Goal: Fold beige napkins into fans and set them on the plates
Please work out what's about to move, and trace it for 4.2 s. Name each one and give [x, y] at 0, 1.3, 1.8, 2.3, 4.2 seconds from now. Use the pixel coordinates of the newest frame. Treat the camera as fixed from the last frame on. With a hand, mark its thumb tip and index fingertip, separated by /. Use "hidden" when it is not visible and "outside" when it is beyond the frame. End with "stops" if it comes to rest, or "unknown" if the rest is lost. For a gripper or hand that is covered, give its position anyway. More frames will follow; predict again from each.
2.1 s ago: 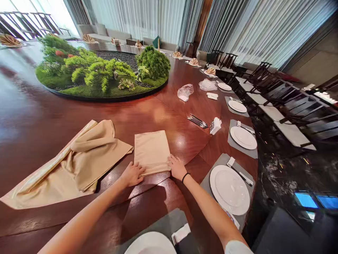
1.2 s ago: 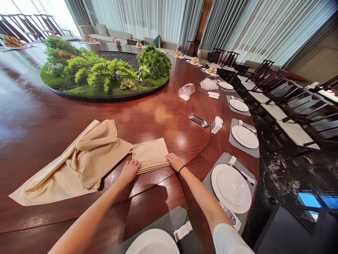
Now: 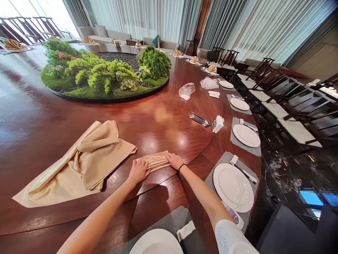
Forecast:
beige cloth napkin: [155, 162] [143, 165] [140, 181] [139, 179] outside
left hand: [150, 169]/[147, 165] [135, 166]/[135, 156] [136, 185]/[132, 173] [140, 181]/[135, 177] outside
right hand: [169, 159]/[166, 159] [141, 181]/[138, 178] [147, 179]/[144, 183] [145, 176]/[142, 178] outside

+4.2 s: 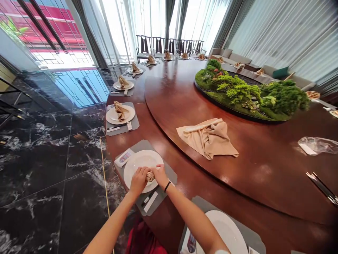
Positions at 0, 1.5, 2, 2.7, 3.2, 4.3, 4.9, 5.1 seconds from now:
beige cloth napkin: [151, 176] [144, 170] stops
beige cloth napkin: [218, 139] [219, 144] [219, 146] [227, 154] [226, 156] outside outside outside
right hand: [154, 167]/[156, 165] [215, 156]/[216, 150] [220, 160]/[219, 160] [235, 177]/[234, 175] [250, 155]/[247, 153] unknown

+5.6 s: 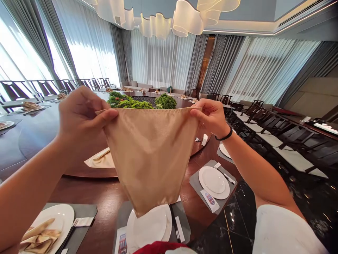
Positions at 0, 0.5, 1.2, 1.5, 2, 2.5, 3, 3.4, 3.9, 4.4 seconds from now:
beige cloth napkin: [151, 155] [170, 156] [161, 137] [161, 148] [161, 147] [161, 147] [160, 150] [161, 149] [160, 150] [159, 151]
left hand: [118, 111]/[101, 109] [156, 127]/[153, 128] [151, 148]/[152, 149] [152, 161]/[153, 161] [153, 160]/[155, 159] [152, 159]/[154, 160] [150, 159]/[151, 159] [157, 160]/[155, 158] [151, 159]/[152, 159] [152, 157]/[154, 157]
right hand: [191, 110]/[195, 114] [176, 124]/[174, 125] [171, 150]/[170, 150] [174, 161]/[173, 160] [161, 165]/[161, 158] [172, 159]/[169, 158] [173, 159]/[171, 160] [171, 158]/[169, 156] [172, 158]/[171, 158] [170, 155]/[169, 156]

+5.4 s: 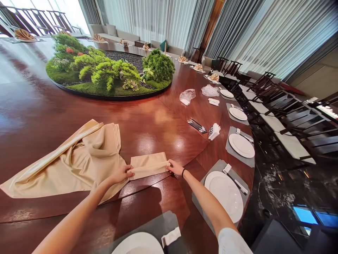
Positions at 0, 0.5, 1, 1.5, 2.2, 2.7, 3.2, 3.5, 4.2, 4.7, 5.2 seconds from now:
beige cloth napkin: [149, 165] [149, 162] [150, 162] [150, 177] [142, 189] [147, 182] [143, 183] [145, 186] [148, 188] [240, 230] [250, 205]
left hand: [134, 174]/[133, 173] [142, 170]/[142, 165] [139, 166]/[142, 166] [137, 184]/[138, 168] [138, 191]/[139, 173] [145, 185]/[145, 183] [140, 175]/[139, 175] [143, 176]/[144, 176] [146, 188]/[139, 183] [216, 213]/[217, 209] [228, 199]/[225, 196]
right hand: [167, 168]/[166, 167] [166, 161]/[163, 160] [161, 162]/[158, 162] [159, 173]/[158, 170] [147, 187]/[145, 188] [154, 181]/[150, 181] [144, 176]/[147, 176] [146, 174]/[146, 175] [184, 215]/[182, 208] [222, 226]/[225, 214] [239, 206]/[234, 200]

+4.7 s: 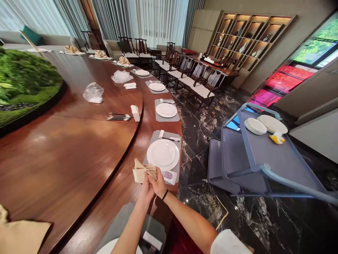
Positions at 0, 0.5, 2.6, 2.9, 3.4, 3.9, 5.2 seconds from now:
beige cloth napkin: [144, 171] [162, 151] stops
left hand: [145, 171]/[149, 168] [161, 153]/[160, 152] unknown
right hand: [148, 177]/[152, 167] [167, 152]/[164, 151] outside unknown

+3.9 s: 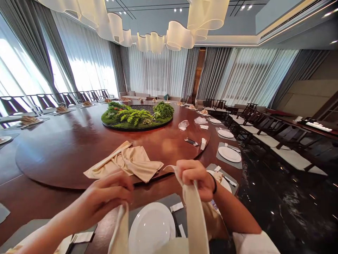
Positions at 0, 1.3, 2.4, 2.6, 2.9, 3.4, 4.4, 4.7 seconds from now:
beige cloth napkin: [177, 229] [142, 162] [170, 131] [169, 145] [169, 152] stops
left hand: [127, 196]/[134, 204] [119, 145]/[108, 149] [159, 136]/[162, 135] [160, 155]/[161, 156] [161, 163]/[161, 164] [161, 161]/[161, 162] stops
right hand: [193, 198]/[199, 191] [175, 140]/[181, 145] [181, 137]/[179, 137] [179, 157]/[178, 158] [180, 166]/[178, 166] [170, 168]/[170, 162] [179, 162]/[177, 162] [179, 160]/[177, 160]

